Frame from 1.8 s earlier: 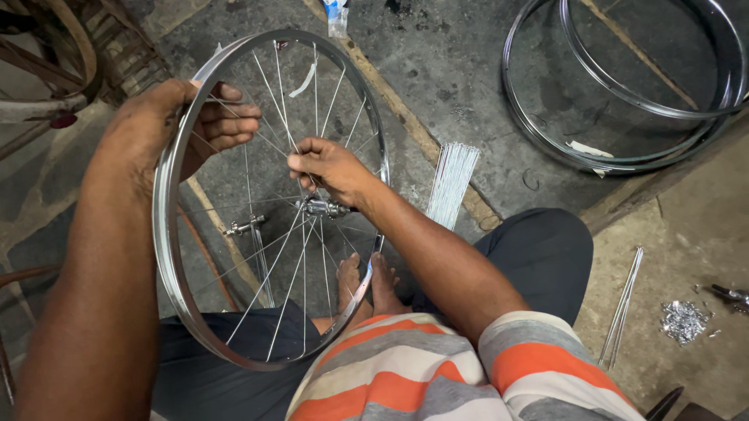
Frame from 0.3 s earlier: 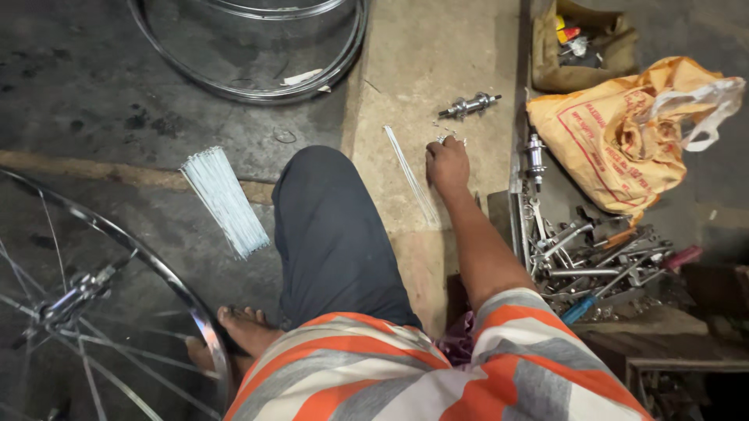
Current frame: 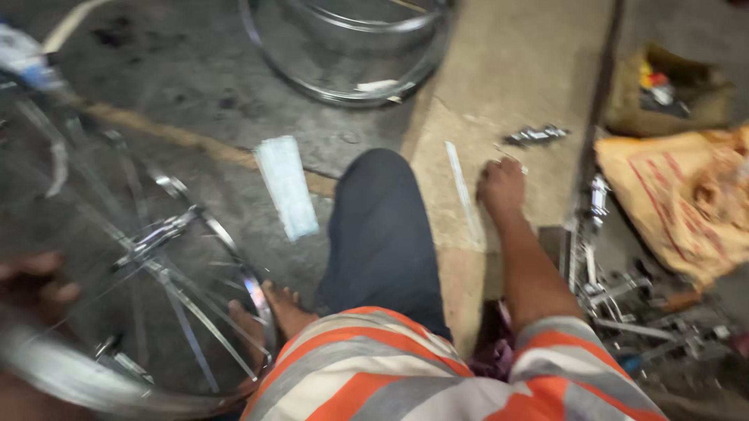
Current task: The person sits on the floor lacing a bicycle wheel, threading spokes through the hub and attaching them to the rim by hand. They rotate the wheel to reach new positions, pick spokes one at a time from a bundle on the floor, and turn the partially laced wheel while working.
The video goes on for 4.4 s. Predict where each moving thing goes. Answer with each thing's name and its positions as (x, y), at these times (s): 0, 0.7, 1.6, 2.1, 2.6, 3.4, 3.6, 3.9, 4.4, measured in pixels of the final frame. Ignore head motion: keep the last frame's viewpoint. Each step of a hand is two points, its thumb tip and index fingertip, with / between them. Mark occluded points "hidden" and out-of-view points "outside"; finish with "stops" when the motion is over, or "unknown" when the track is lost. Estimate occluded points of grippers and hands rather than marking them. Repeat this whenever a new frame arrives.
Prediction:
partly laced bicycle wheel: (135, 255) (130, 248) (96, 268) (102, 271) (117, 260) stops
left hand: (19, 328)/outside (129, 232)/(109, 214) (137, 233)/(103, 217) (112, 243)/(111, 214) (133, 214)/(111, 207) (129, 209)/(122, 201) (130, 212)/(124, 201) (126, 213)/(125, 202) (130, 212)/(111, 202)
right hand: (484, 177)/(487, 175) (229, 178)/(202, 172) (69, 241)/(61, 237) (78, 262)/(56, 255) (61, 249)/(30, 237) (63, 252)/(27, 237) (69, 249)/(41, 232) (68, 250)/(42, 231) (69, 250)/(49, 229)

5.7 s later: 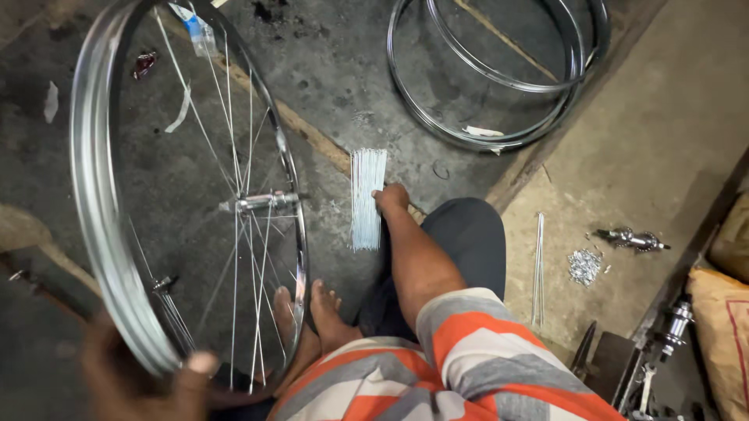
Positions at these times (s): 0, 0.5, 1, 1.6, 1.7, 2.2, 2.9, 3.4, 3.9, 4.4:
partly laced bicycle wheel: (217, 201) (186, 249) (144, 290) (138, 296) (139, 295) (139, 295) (131, 297) (122, 300) (176, 268) (188, 261)
thin steel spoke: hidden (393, 176) (341, 180) (266, 213) (264, 212) (267, 212) (267, 217) (264, 227) (243, 235) (248, 237)
left hand: (206, 340)/(117, 300) (102, 371)/(47, 290) outside outside outside outside outside outside (158, 273)/(182, 275) (189, 259)/(195, 258)
right hand: (370, 189)/(384, 189) (396, 184)/(395, 188) (329, 176)/(331, 173) (259, 216)/(260, 210) (258, 217)/(259, 209) (263, 211)/(265, 204) (279, 209)/(274, 213) (278, 215)/(266, 223) (251, 230)/(236, 224) (252, 254)/(239, 232)

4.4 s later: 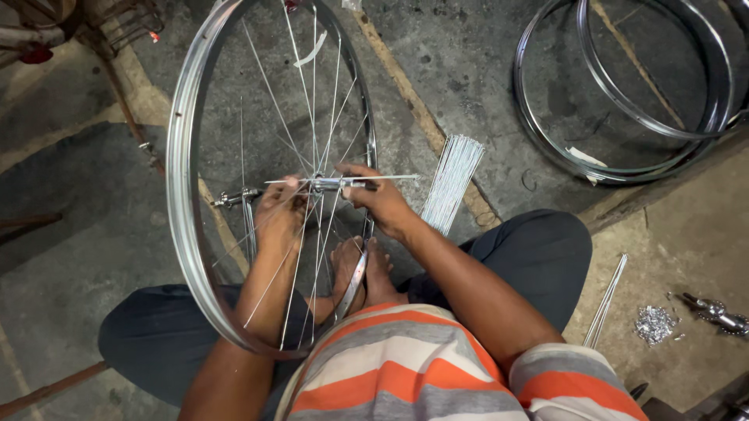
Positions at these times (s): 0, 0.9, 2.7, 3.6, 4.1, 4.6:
partly laced bicycle wheel: (290, 181) (297, 180) (376, 160) (370, 157) (367, 160) (370, 169)
thin steel spoke: (342, 179) (266, 171) hidden hidden hidden hidden
left hand: (289, 180)/(293, 181) (198, 172)/(217, 163) (311, 173)/(304, 130) (383, 172)/(375, 129) (386, 170)/(374, 128) (373, 144)/(376, 111)
right hand: (348, 193)/(341, 171) (350, 190)/(344, 169) (626, 307)/(627, 312) (387, 122)/(388, 110) (378, 148)/(378, 132) (363, 145)/(375, 128)

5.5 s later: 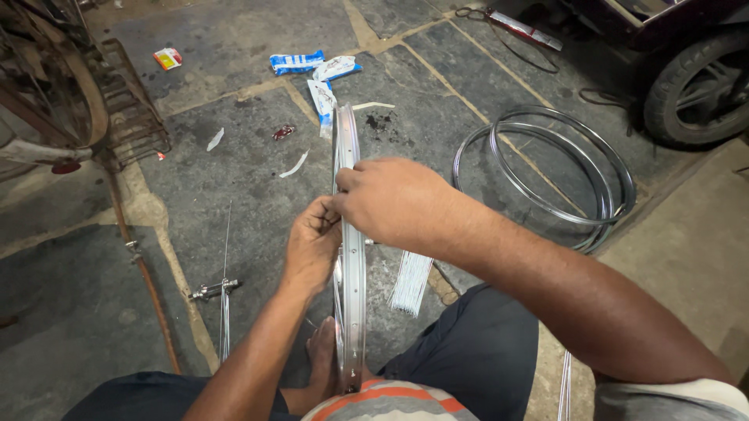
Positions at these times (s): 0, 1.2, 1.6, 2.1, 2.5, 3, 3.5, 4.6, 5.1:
partly laced bicycle wheel: (349, 246) (349, 245) (341, 235) (322, 218) (309, 225) (262, 252) (240, 264) (246, 258) (253, 256)
thin steel spoke: hidden hidden hidden hidden hidden hidden (345, 241) (345, 245) (329, 249)
left hand: (350, 222)/(350, 207) (342, 224)/(344, 208) (327, 215)/(344, 199) (335, 299)/(309, 254) (292, 294)/(277, 232) (193, 284)/(195, 277) (134, 307)/(138, 298) (159, 301)/(158, 290) (174, 299)/(171, 285)
right hand: (360, 219)/(347, 206) (351, 226)/(340, 208) (405, 209)/(412, 207) (418, 261)/(427, 263) (435, 267)/(436, 270) (386, 248)/(387, 242) (350, 238)/(351, 236) (356, 242)/(358, 239) (355, 242)/(339, 246)

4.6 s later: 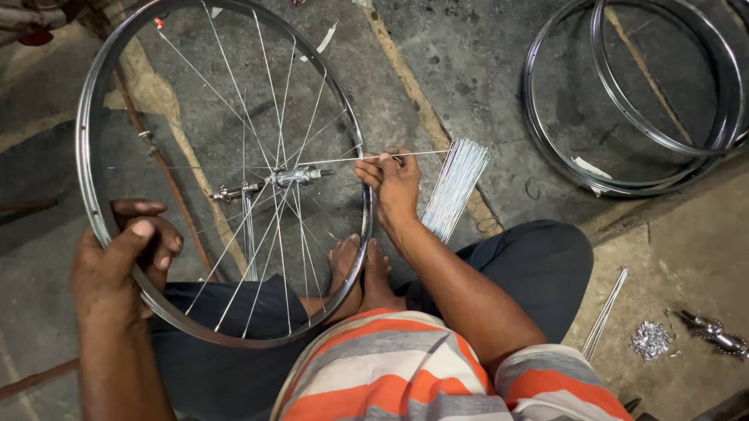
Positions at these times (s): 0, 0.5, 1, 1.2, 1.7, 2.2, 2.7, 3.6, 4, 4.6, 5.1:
partly laced bicycle wheel: (248, 175) (255, 174) (274, 172) (278, 173) (288, 173) (344, 166) (323, 159) (304, 161) (336, 162) (384, 164) (361, 149)
thin steel spoke: (372, 158) (353, 161) (346, 164) (357, 163) (341, 161) (365, 158) (272, 157) hidden hidden hidden hidden
left hand: (146, 226)/(147, 210) (162, 225)/(161, 205) (189, 229)/(174, 149) (201, 226)/(186, 151) (223, 225)/(206, 145) (284, 256)/(313, 222) (247, 152)/(252, 144) (270, 301)/(301, 273) unknown
right hand: (385, 155)/(388, 151) (384, 155)/(365, 158) (388, 163)/(372, 161) (400, 161)/(385, 161) (373, 163)/(363, 160) (385, 160)/(372, 146) (376, 174)/(369, 152) (338, 204)/(321, 173) (611, 262)/(615, 254) (636, 320)/(635, 322) (643, 316)/(649, 321)

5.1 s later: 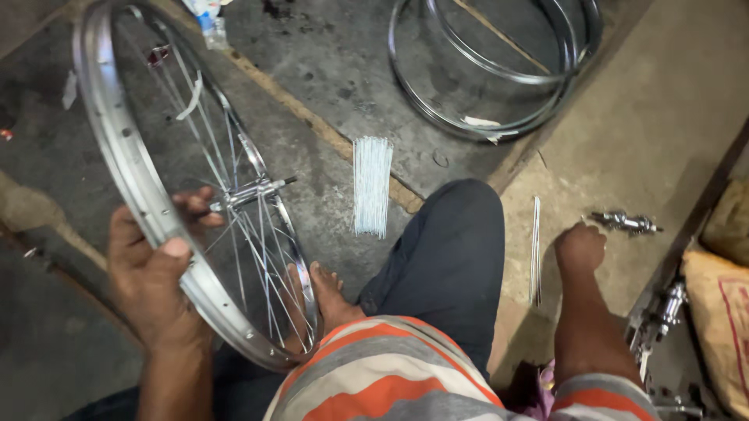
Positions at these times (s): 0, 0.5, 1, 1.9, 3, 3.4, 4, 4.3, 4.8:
partly laced bicycle wheel: (217, 193) (210, 207) (201, 220) (219, 227) (221, 230) (221, 229) (181, 220) (189, 190) (171, 203)
small metal spoke nipple: hidden (389, 166) (182, 199) hidden hidden hidden hidden hidden hidden
left hand: (182, 238)/(165, 208) (223, 227)/(213, 199) (246, 222)/(229, 201) (239, 202)/(229, 180) (229, 193)/(228, 186) (226, 193)/(224, 184) (113, 211)/(154, 178) (230, 278)/(185, 246) (144, 271)/(133, 236)
right hand: (571, 231)/(578, 233) (416, 181)/(406, 165) (193, 201)/(191, 193) (198, 224)/(159, 202) (203, 231)/(180, 206) (189, 238)/(145, 205) (350, 150)/(361, 146) (370, 176)/(383, 173) (383, 173)/(389, 170)

